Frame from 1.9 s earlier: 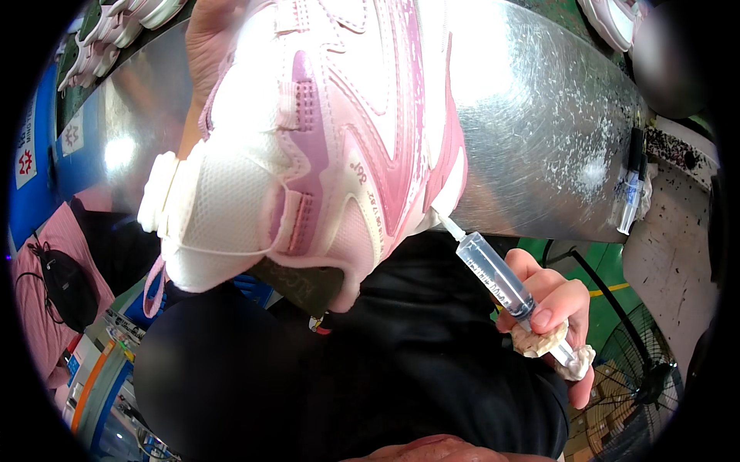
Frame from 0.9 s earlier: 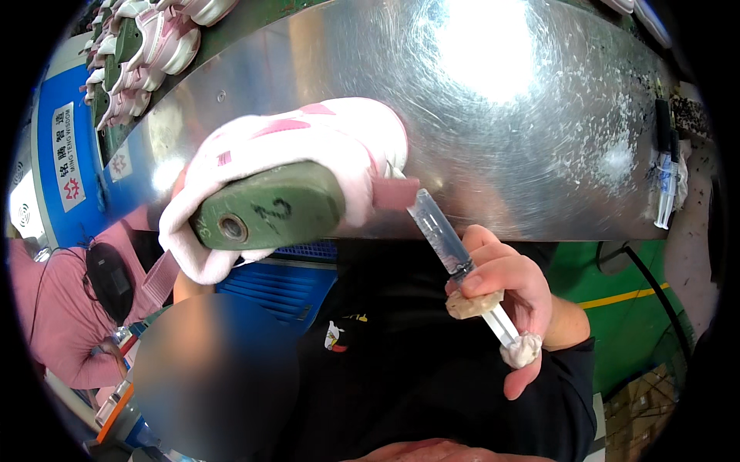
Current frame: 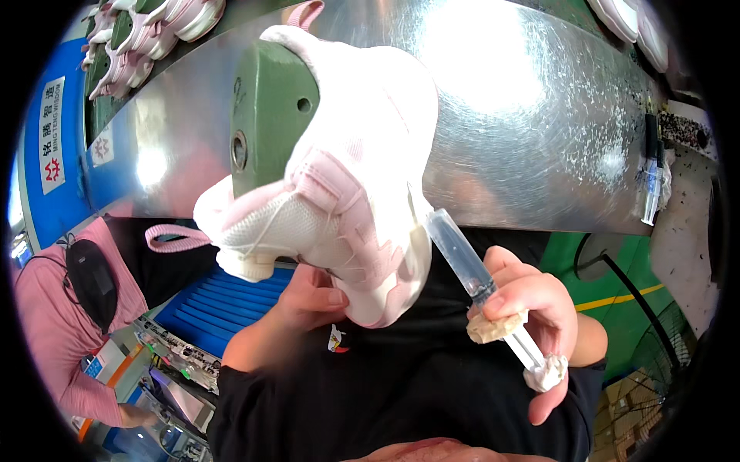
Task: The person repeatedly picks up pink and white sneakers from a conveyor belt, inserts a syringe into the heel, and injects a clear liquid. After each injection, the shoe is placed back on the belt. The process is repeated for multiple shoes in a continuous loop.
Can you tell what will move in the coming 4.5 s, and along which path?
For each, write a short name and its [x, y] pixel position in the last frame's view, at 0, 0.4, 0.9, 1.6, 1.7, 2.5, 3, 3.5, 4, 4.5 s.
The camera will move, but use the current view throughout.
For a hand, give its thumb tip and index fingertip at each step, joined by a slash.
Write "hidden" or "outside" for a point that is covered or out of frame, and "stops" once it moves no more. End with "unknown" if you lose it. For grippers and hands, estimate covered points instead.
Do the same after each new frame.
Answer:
clear syringe with padded plunger: [479, 284] [533, 350] [560, 376] [574, 361] [573, 361] [568, 325] [596, 172] [604, 173] [598, 172] [606, 218]
pink and white sneaker: [330, 185] [350, 194] [378, 186] [418, 174] [422, 163] [417, 108] [400, 51] outside stops
pink and white sneaker: hidden hidden hidden hidden hidden hidden outside outside hidden [362, 57]
left hand: [343, 298]/[369, 233] [401, 293]/[441, 253] [448, 286]/[491, 253] [492, 241]/[530, 217] [496, 233]/[534, 212] [535, 197]/[565, 184] [348, 166]/[345, 93] outside outside [307, 181]/[240, 69]
right hand: [532, 429]/[487, 305] outside/[532, 381] outside/[555, 423] outside/[558, 404] outside/[555, 397] [481, 399]/[544, 355] [526, 242]/[596, 169] [532, 245]/[599, 172] [537, 253]/[595, 167] [563, 310]/[604, 211]

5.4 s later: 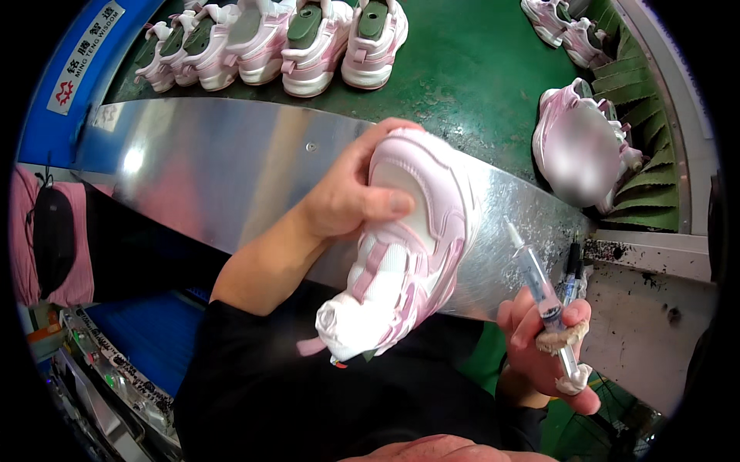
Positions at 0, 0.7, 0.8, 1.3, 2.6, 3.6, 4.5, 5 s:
clear syringe with padded plunger: [546, 300] [524, 297] [526, 296] [515, 286] [479, 340] [475, 348] [467, 349] [456, 341]
pink and white sneaker: [410, 237] [391, 246] [392, 244] [402, 229] [451, 241] [428, 247] [420, 247] [382, 254]
left hand: [407, 205]/[425, 136] [406, 258]/[435, 165] [405, 253]/[433, 160] [398, 226]/[419, 143] [365, 133]/[399, 131] [361, 127]/[397, 129] [358, 118]/[393, 124] [301, 147]/[325, 153]
right hand: [588, 415]/[570, 308] [594, 407]/[563, 307] [591, 409]/[565, 306] [596, 406]/[546, 308] [552, 409]/[496, 348] [546, 403]/[495, 357] [527, 412]/[482, 362] [497, 415]/[466, 354]

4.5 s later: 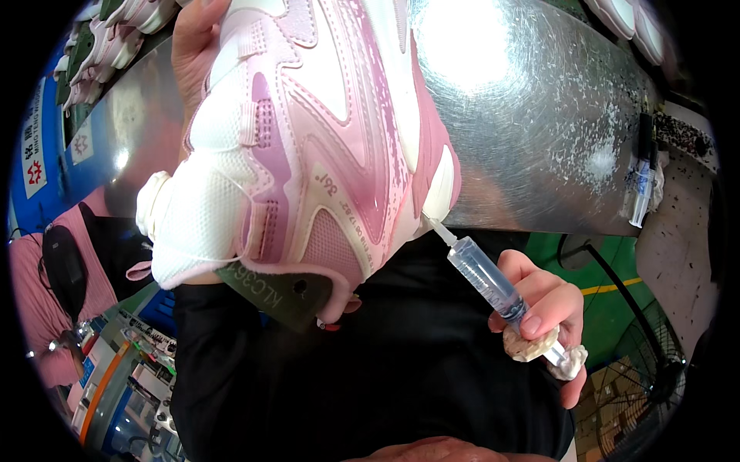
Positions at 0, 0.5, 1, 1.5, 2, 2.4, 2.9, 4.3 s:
clear syringe with padded plunger: [502, 296] [485, 282] [441, 246] [438, 284] [506, 379] [534, 393] [541, 383] [573, 218]
pink and white sneaker: [312, 150] [295, 171] [266, 187] [291, 188] [320, 192] [357, 189] [370, 185] outside
left hand: outside [164, 77]/[219, 58] [191, 231]/[212, 184] [300, 304]/[314, 235] [381, 299]/[419, 260] [436, 278]/[474, 251] [461, 262]/[500, 231] [377, 32]/[381, 4]
right hand: [576, 407]/[521, 333] [538, 397]/[498, 311] [485, 385]/[452, 275] [479, 428]/[442, 320] outside/[499, 427] outside/[515, 429] outside/[516, 427] [503, 304]/[570, 228]

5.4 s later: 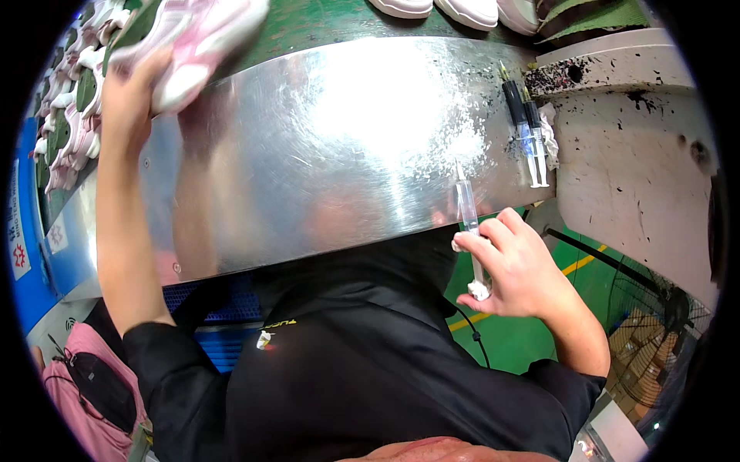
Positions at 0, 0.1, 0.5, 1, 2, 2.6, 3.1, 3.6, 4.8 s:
clear syringe with padded plunger: [469, 225] [469, 230] [479, 239] [440, 200] [255, 223] [278, 216] [320, 219] [362, 262] [381, 278]
pink and white sneaker: [197, 44] [169, 103] [185, 191] [165, 220] [149, 245] [140, 229] [146, 209] [184, 208] [192, 212]
left hand: [160, 60]/[152, 43] [139, 143]/[123, 112] [141, 169]/[140, 137] [156, 154]/[168, 88] [147, 241]/[162, 129] [149, 209]/[150, 112] [137, 185]/[160, 114] [135, 159]/[155, 137] [110, 154]/[139, 118]
right hand: [473, 295]/[464, 241] [469, 303]/[463, 247] [462, 325]/[481, 239] [572, 404]/[484, 205] outside/[188, 271] [501, 442]/[260, 223] [512, 378]/[325, 240] [526, 364]/[368, 277] [520, 363]/[390, 296]

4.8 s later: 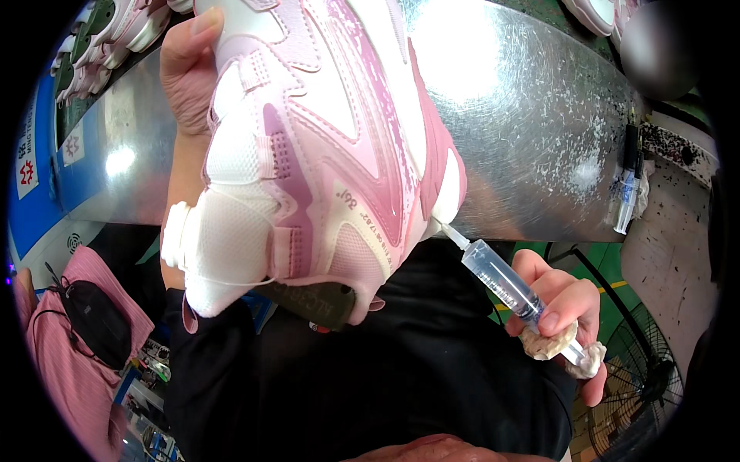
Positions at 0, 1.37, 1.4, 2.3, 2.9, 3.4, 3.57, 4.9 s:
clear syringe with padded plunger: [518, 297] [448, 253] [447, 253] [479, 344] [536, 381] [541, 378] [540, 374] [585, 177]
pink and white sneaker: [324, 156] [268, 180] [268, 181] [319, 187] [370, 185] [389, 183] [401, 171] outside
left hand: [165, 34]/outside [215, 231]/[193, 179] [216, 237]/[198, 190] [352, 313]/[388, 253] [443, 289]/[480, 268] [473, 266]/[509, 247] [480, 256]/[522, 244] outside
right hand: [600, 405]/[541, 329] [487, 379]/[459, 279] [483, 380]/[457, 279] outside/[482, 382] outside/[528, 428] outside/[520, 413] outside/[515, 405] [509, 243]/[580, 182]

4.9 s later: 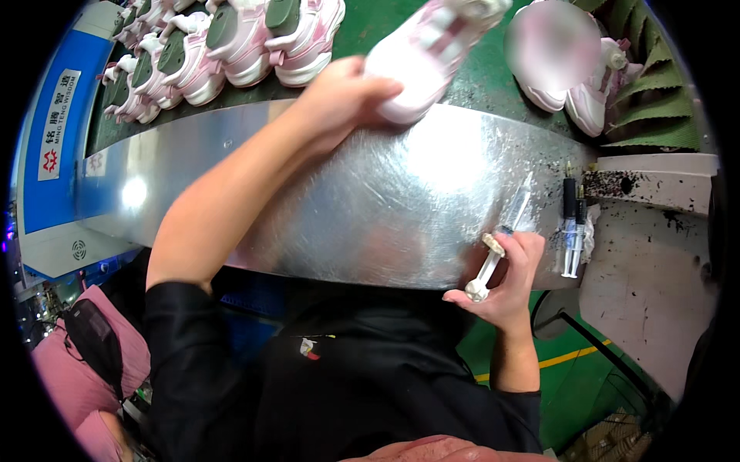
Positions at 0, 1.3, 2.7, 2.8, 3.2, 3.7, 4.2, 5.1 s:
clear syringe with padded plunger: [505, 231] [513, 292] [392, 268] [393, 271] [389, 265] [393, 269] [409, 285] [405, 325]
pink and white sneaker: [430, 52] [493, 52] [493, 52] [493, 52] [493, 52] [493, 52] [493, 52] hidden
pink and white sneaker: [305, 40] [306, 176] [254, 242] [256, 240] [256, 235] [256, 229] [281, 215] [279, 230]
left hand: [397, 85]/[399, 77] [245, 216]/[217, 138] [245, 239]/[259, 118] [243, 232]/[262, 117] [234, 223]/[260, 112] [236, 211]/[245, 101] [226, 168]/[262, 95] [241, 191]/[273, 179]
right hand: [443, 294]/[498, 235] [470, 356]/[514, 284] outside/[401, 322] outside/[400, 325] outside/[403, 321] [513, 461]/[401, 318] [499, 432]/[418, 320] [495, 424]/[411, 343]

